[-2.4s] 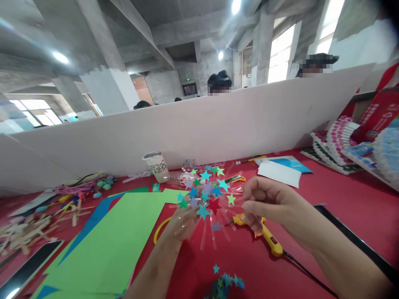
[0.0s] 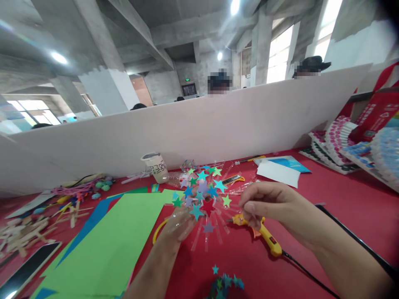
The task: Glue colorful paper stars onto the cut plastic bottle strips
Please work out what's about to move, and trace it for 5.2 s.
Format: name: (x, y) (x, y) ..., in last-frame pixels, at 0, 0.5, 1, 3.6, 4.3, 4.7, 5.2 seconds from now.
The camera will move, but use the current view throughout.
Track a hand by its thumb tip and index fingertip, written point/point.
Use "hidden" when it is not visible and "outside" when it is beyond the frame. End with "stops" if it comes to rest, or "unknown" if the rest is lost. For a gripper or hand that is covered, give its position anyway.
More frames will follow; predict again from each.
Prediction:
cut plastic bottle with paper stars: (202, 194) (204, 196) (207, 198) hidden (206, 179) (203, 179) (197, 186)
left hand: (197, 203)/(195, 199) (195, 211)/(193, 199) (199, 207)/(197, 189) unknown
right hand: (244, 207)/(245, 210) (245, 212)/(251, 217) (244, 209)/(250, 206) (245, 206)/(242, 208) (248, 195)/(239, 193) (256, 189)/(250, 187) (250, 194)/(248, 195)

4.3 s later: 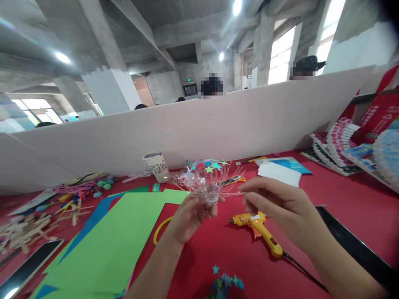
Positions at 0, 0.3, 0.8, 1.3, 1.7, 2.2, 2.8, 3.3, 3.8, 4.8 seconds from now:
cut plastic bottle with paper stars: (208, 179) (205, 179) (198, 186) (200, 186) (200, 186) (200, 188) (200, 187) (197, 184) stops
left hand: (208, 198)/(216, 197) (214, 201)/(217, 193) (202, 203)/(199, 197) (195, 207)/(194, 204) (193, 208)/(192, 203) (196, 209)/(194, 207) (195, 209)/(193, 206) (205, 203)/(204, 202) unknown
right hand: (249, 195)/(241, 193) (258, 190)/(251, 187) (251, 194)/(250, 196) (244, 206)/(242, 205) (241, 206)/(245, 210) (239, 206)/(242, 209) (238, 208)/(242, 212) (241, 206)/(238, 204) (238, 207)/(238, 204) (240, 207)/(241, 209)

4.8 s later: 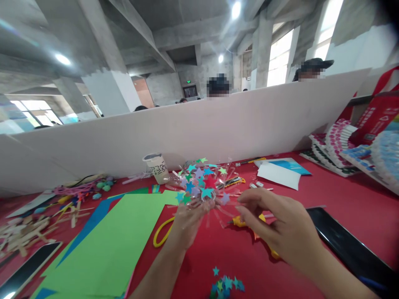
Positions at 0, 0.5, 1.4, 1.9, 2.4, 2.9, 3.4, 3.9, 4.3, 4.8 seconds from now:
cut plastic bottle with paper stars: (199, 185) (199, 188) (199, 188) (203, 197) (202, 195) (198, 193) (209, 200) (200, 195) stops
left hand: (210, 203)/(212, 200) (207, 204)/(205, 205) (211, 206)/(212, 205) (200, 209)/(203, 211) (206, 206)/(217, 210) (196, 206)/(202, 205) unknown
right hand: (240, 208)/(241, 210) (246, 208)/(248, 211) (236, 206)/(234, 201) (234, 204)/(234, 210) (235, 203)/(236, 212) (243, 199)/(239, 194) (246, 202)/(250, 212) (251, 201)/(249, 202) (247, 206)/(241, 206) (240, 209)/(238, 217)

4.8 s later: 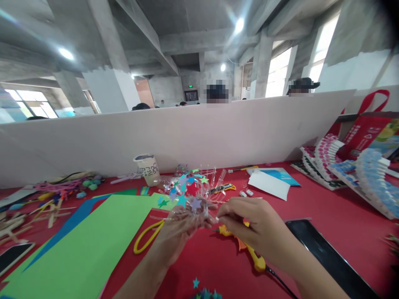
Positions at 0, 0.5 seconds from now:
left hand: (201, 217)/(206, 205) (205, 220)/(203, 219)

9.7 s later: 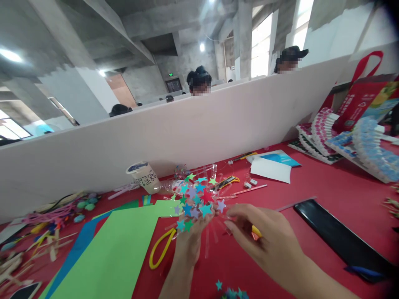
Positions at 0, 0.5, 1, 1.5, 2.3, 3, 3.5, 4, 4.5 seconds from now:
left hand: (204, 217)/(195, 218) (208, 214)/(199, 219) (201, 215)/(195, 214) (199, 216)/(190, 211) (200, 221)/(196, 221) (202, 223)/(195, 220) (207, 214)/(202, 216) (198, 219)/(193, 220) (203, 218)/(199, 218)
right hand: (229, 225)/(226, 221) (228, 225)/(230, 230) (228, 222)/(228, 227) (229, 224)/(232, 228) (233, 230)/(228, 227) (232, 228)/(229, 226) (231, 231)/(234, 240) (238, 227)/(232, 224) (236, 231)/(226, 228)

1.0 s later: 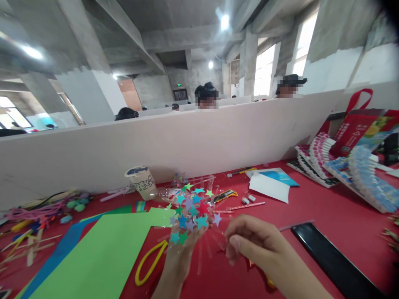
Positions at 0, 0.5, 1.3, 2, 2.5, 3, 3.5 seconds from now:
left hand: (198, 228)/(192, 226) (196, 229)/(187, 222) (197, 234)/(193, 233) (198, 236)/(191, 233) (205, 227)/(200, 229) (195, 232)/(189, 232) (200, 231)/(196, 231)
right hand: (228, 237)/(227, 243) (229, 240)/(231, 244) (232, 246)/(227, 243) (231, 244)/(228, 242) (230, 247)/(233, 258) (237, 244)/(232, 240) (235, 247)/(226, 243)

